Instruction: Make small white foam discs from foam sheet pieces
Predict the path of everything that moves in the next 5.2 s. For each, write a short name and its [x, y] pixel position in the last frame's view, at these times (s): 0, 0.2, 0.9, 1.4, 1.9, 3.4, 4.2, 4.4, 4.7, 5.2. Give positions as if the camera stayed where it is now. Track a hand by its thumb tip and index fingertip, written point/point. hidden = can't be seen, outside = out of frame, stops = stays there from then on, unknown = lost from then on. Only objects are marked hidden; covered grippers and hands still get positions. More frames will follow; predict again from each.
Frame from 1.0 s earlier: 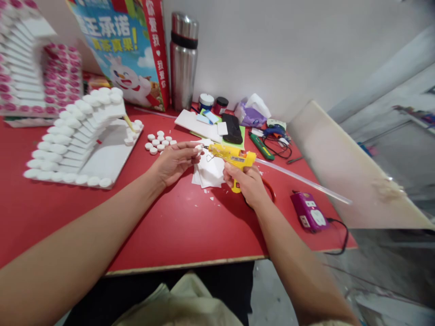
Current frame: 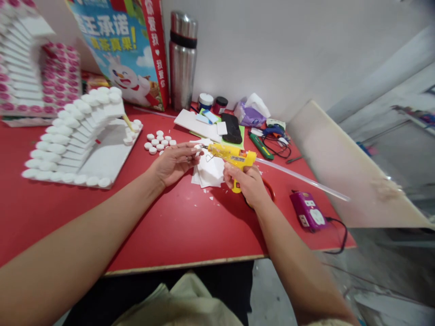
yellow hot glue gun: [235, 158] [234, 158] [287, 170] [283, 171] stops
small white foam disc: [197, 147] [196, 145] [198, 147] [201, 150] [203, 152] [203, 156] [203, 156] [203, 156] stops
left hand: [199, 151]/[198, 147] [198, 149]/[197, 146] [199, 150]/[198, 146] [201, 152]/[201, 149] [203, 155]/[204, 151] [206, 159]/[206, 156] [206, 158]/[205, 155] [206, 159]/[205, 156] [207, 160]/[205, 157] [210, 161]/[207, 158]
right hand: [224, 163]/[229, 182] [224, 163]/[229, 182] [277, 168]/[275, 171] [274, 177]/[279, 178] [262, 180]/[254, 173] [214, 158]/[206, 159] [214, 158]/[208, 160] [214, 159]/[208, 161] [215, 160]/[209, 162] [215, 161]/[208, 164]

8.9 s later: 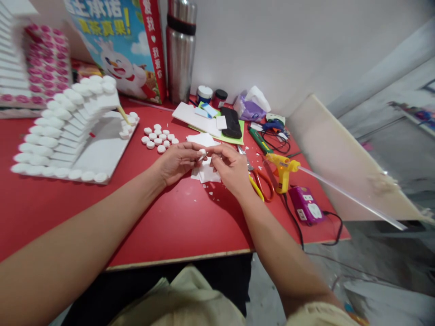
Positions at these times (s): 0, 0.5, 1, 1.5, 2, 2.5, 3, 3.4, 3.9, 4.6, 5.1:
scissors with yellow and red handles: [256, 179] [256, 179] [256, 179] [256, 179] [256, 179] [256, 179] [256, 179] [256, 179] [249, 173] [259, 181] [227, 179]
right hand: [213, 155]/[204, 153] [213, 157]/[203, 153] [213, 156]/[204, 153] [213, 157]/[204, 153] [214, 157]/[205, 153] [213, 150]/[217, 149] [236, 133]/[232, 155] [220, 143]/[223, 147] [257, 187]/[256, 174] [248, 188]/[255, 173] [216, 188]/[228, 168]

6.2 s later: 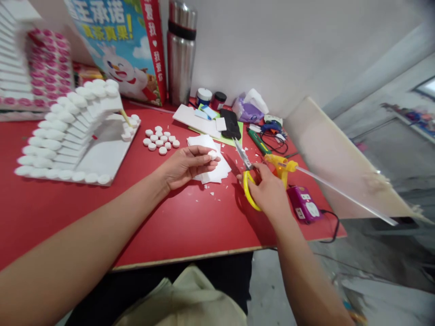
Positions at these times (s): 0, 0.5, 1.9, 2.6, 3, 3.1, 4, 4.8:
small white foam disc: [213, 155] [216, 161] [213, 157] [213, 161] [211, 156] [210, 157] [157, 151] [158, 155]
scissors with yellow and red handles: [249, 172] [265, 186] stops
left hand: [215, 158]/[212, 153] [222, 167]/[216, 160] [211, 160]/[217, 147] [210, 165]/[222, 153] [210, 161]/[214, 152] [210, 161]/[212, 154] [156, 151]/[156, 149] [157, 161]/[156, 160]
right hand: [241, 174]/[249, 166] [244, 167]/[243, 166] [217, 149]/[216, 157] [212, 156]/[217, 164] [222, 141]/[214, 154] [221, 142]/[214, 153] [222, 149]/[219, 152] [221, 151]/[219, 153]

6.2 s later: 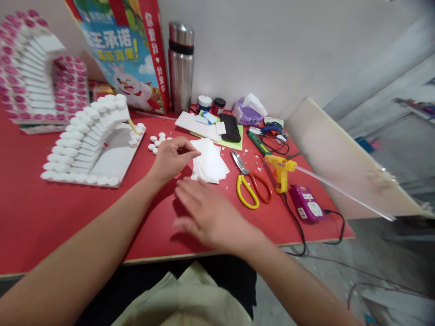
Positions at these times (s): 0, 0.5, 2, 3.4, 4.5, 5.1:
thin white sheet: [211, 161] [212, 166] [206, 154] [213, 164] [213, 172] [208, 168]
left hand: [199, 152]/[195, 154] [208, 163]/[217, 158] [201, 146]/[199, 140] [196, 147]/[199, 150] [205, 159]/[205, 154] [202, 149]/[201, 150]
right hand: [171, 222]/[171, 192] [192, 238]/[198, 198] [218, 149]/[218, 156] [220, 154]/[217, 153] [240, 131]/[242, 151] [205, 164]/[203, 147]

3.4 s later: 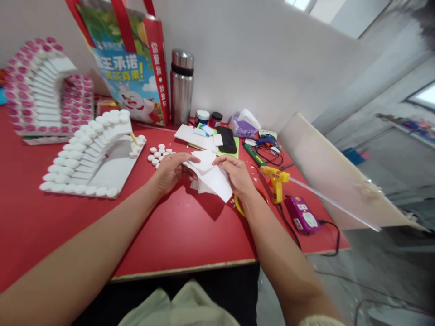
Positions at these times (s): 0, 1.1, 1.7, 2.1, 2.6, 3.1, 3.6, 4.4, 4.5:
left hand: [195, 159]/[198, 161] [204, 170]/[203, 165] [201, 160]/[199, 161] [203, 163]/[202, 164] [197, 162]/[199, 159] [198, 158]/[203, 165] [201, 160]/[200, 165] [199, 163]/[200, 159] [197, 162]/[200, 158]
right hand: [218, 165]/[215, 164] [236, 144]/[239, 162] [203, 175]/[201, 158] [212, 160]/[208, 159] [214, 164]/[211, 158] [216, 168]/[211, 166] [218, 158]/[212, 157] [211, 169]/[210, 162] [214, 169]/[212, 161]

